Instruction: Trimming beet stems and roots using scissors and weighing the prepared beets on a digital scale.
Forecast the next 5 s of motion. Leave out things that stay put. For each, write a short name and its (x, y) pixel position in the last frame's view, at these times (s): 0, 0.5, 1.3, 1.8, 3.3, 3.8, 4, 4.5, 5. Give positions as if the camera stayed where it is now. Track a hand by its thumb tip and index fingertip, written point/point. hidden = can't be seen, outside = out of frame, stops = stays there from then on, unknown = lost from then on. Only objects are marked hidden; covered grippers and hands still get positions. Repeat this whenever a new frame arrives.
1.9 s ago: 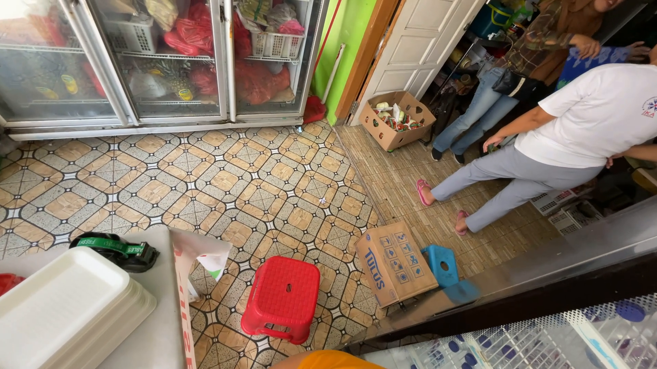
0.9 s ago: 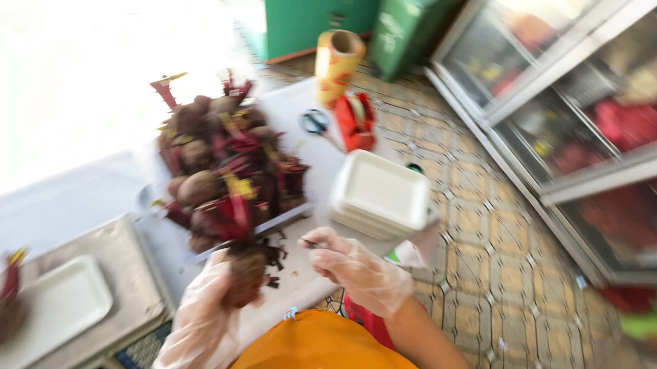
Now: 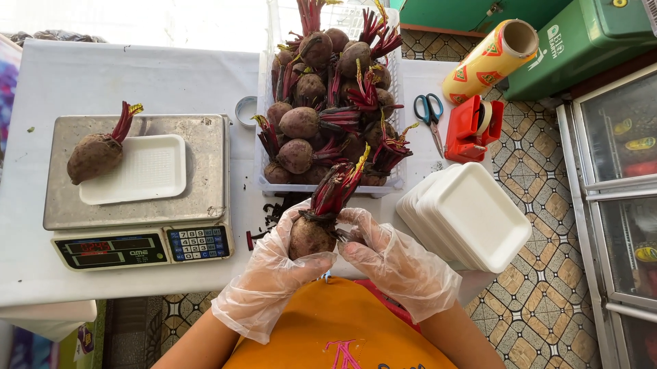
left hand: (329, 258)/(321, 204) (331, 247)/(313, 199) (352, 254)/(320, 207) (337, 259)/(307, 207) (330, 263)/(316, 215) (317, 255)/(320, 233) (318, 256)/(323, 248) (328, 286)/(314, 220) (334, 274)/(315, 221)

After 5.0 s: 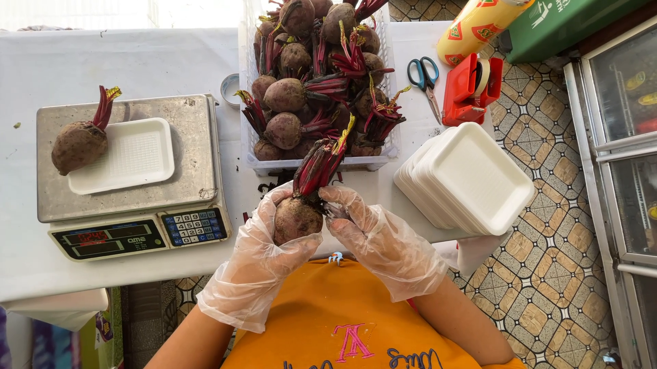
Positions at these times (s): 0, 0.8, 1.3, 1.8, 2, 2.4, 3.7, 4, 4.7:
round beet with thick red stems: (298, 218) (294, 213) (283, 218) (283, 207) (285, 207) (284, 211) (289, 232) (285, 232) (286, 236)
small red-handled cutter: (337, 212) (341, 210) (332, 211) (330, 204) (331, 203) (326, 203) (336, 213) stops
left hand: (326, 245)/(304, 193) (300, 226)/(297, 186) (266, 211)/(286, 196) (295, 221)/(281, 187) (303, 223)/(281, 181) (303, 229)/(273, 184) (270, 225)/(299, 208) (263, 223)/(295, 210) (265, 226)/(306, 217)
right hand: (336, 219)/(324, 194) (347, 211)/(341, 178) (342, 224)/(323, 207) (322, 206)/(308, 181) (317, 205)/(304, 182) (324, 214)/(314, 181) (342, 225)/(332, 219) (336, 227)/(326, 204) (341, 229)/(332, 228)

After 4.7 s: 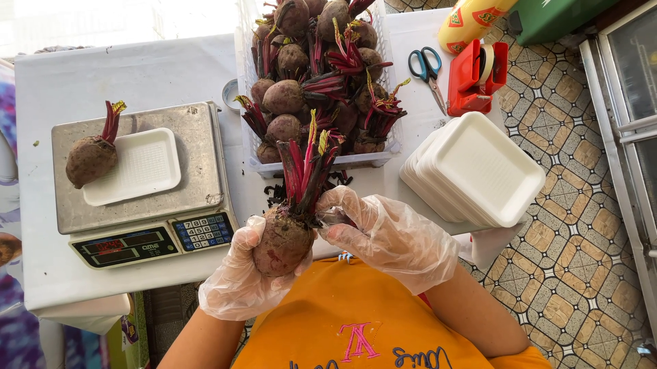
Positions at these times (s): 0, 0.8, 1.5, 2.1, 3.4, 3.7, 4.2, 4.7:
round beet with thick red stems: (284, 239) (311, 215) (308, 221) (274, 222) (286, 229) (287, 231) (262, 222) (280, 213)
small red-handled cutter: (335, 217) (353, 169) (344, 178) (346, 187) (324, 220) (329, 220) (338, 220) (346, 220)
left hand: (263, 229)/(305, 218) (333, 232)/(307, 196) (326, 236)/(301, 205) (266, 220)/(267, 206) (299, 245)/(288, 211) (298, 246)/(287, 214) (298, 230)/(256, 204) (309, 232)/(260, 186)
right hand: (341, 229)/(330, 228) (334, 186)/(328, 179) (314, 184)/(315, 179) (333, 194)/(343, 174) (319, 225)/(310, 201) (320, 230)/(310, 207) (333, 197)/(327, 174) (331, 199)/(321, 184)

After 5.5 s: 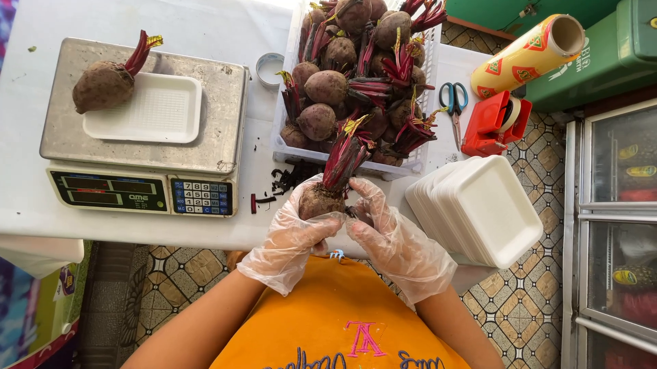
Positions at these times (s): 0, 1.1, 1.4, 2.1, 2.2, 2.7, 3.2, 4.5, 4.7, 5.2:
round beet with thick red stems: (321, 202) (142, 122) (145, 120) (104, 126) (104, 126) (104, 126) (104, 126) (102, 111) (103, 113) (90, 115)
small red-handled cutter: (360, 214) (401, 213) (397, 210) (400, 207) (399, 206) (390, 198) (367, 201) hidden hidden (224, 142)
left hand: (345, 219)/(331, 185) (159, 143)/(133, 104) (154, 140)/(140, 94) outside outside outside outside (92, 88)/(105, 58) (98, 93)/(113, 61) outside
right hand: (357, 221)/(353, 177) (403, 208)/(402, 174) (399, 205)/(398, 175) (402, 199)/(400, 174) (399, 197)/(398, 174) (390, 190)/(388, 165) (368, 192)/(360, 173) (136, 141)/(108, 118) (136, 144)/(108, 120) (214, 143)/(216, 130)

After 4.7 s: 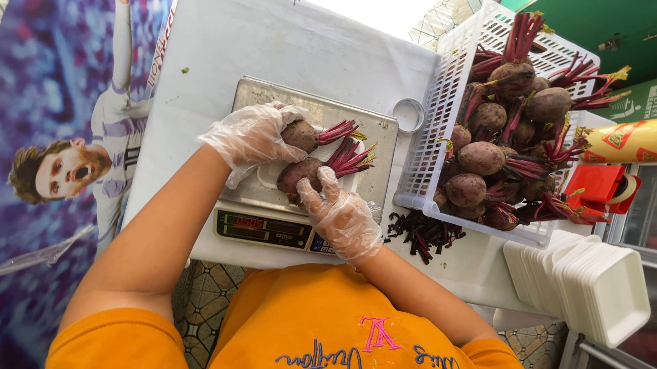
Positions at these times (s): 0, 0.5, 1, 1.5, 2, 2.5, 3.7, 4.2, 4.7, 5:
round beet with thick red stems: (302, 178) (293, 181) (293, 181) (306, 179) (317, 184) (337, 202) (375, 228) (368, 226) (341, 220) (339, 225)
small red-handled cutter: hidden (402, 214) (428, 242) (377, 236) (386, 224) (407, 236) (418, 244) (460, 254) (453, 263) (449, 268)
left hand: (302, 159)/(305, 120) (239, 128)/(220, 94) (207, 166)/(198, 137) (322, 199)/(296, 162) (345, 197)/(305, 164) (361, 224)/(331, 181) (397, 252)/(368, 208) (390, 248)/(361, 207) (340, 224)/(344, 195) (333, 215)/(342, 193)
right hand: (316, 204)/(302, 183) (391, 213)/(391, 199) (417, 240)/(417, 228) (377, 223)/(363, 210) (385, 217)/(385, 179) (413, 224)/(399, 194) (415, 241)/(421, 223) (455, 248)/(465, 235) (441, 254)/(455, 257) (456, 250)/(466, 240)

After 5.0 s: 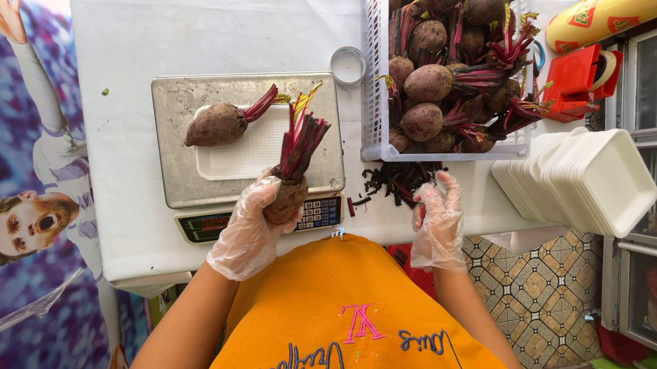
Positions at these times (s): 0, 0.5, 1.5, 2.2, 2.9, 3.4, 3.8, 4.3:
round beet with thick red stems: (285, 198) (321, 197) (313, 201) (244, 162) (193, 186) stops
small red-handled cutter: (424, 207) (371, 203) (389, 197) (401, 199) (406, 199) (403, 202) stops
left hand: (275, 190)/(284, 165) (320, 191)/(321, 171) (311, 195)/(314, 170) (263, 182)/(236, 144) outside outside outside (32, 205)/outside
right hand: (425, 187)/(434, 174) (370, 195)/(354, 161) (385, 186)/(374, 150) (401, 182)/(389, 156) (407, 178)/(398, 158) (405, 183)/(398, 162) (409, 185)/(403, 167) (407, 185)/(402, 170)

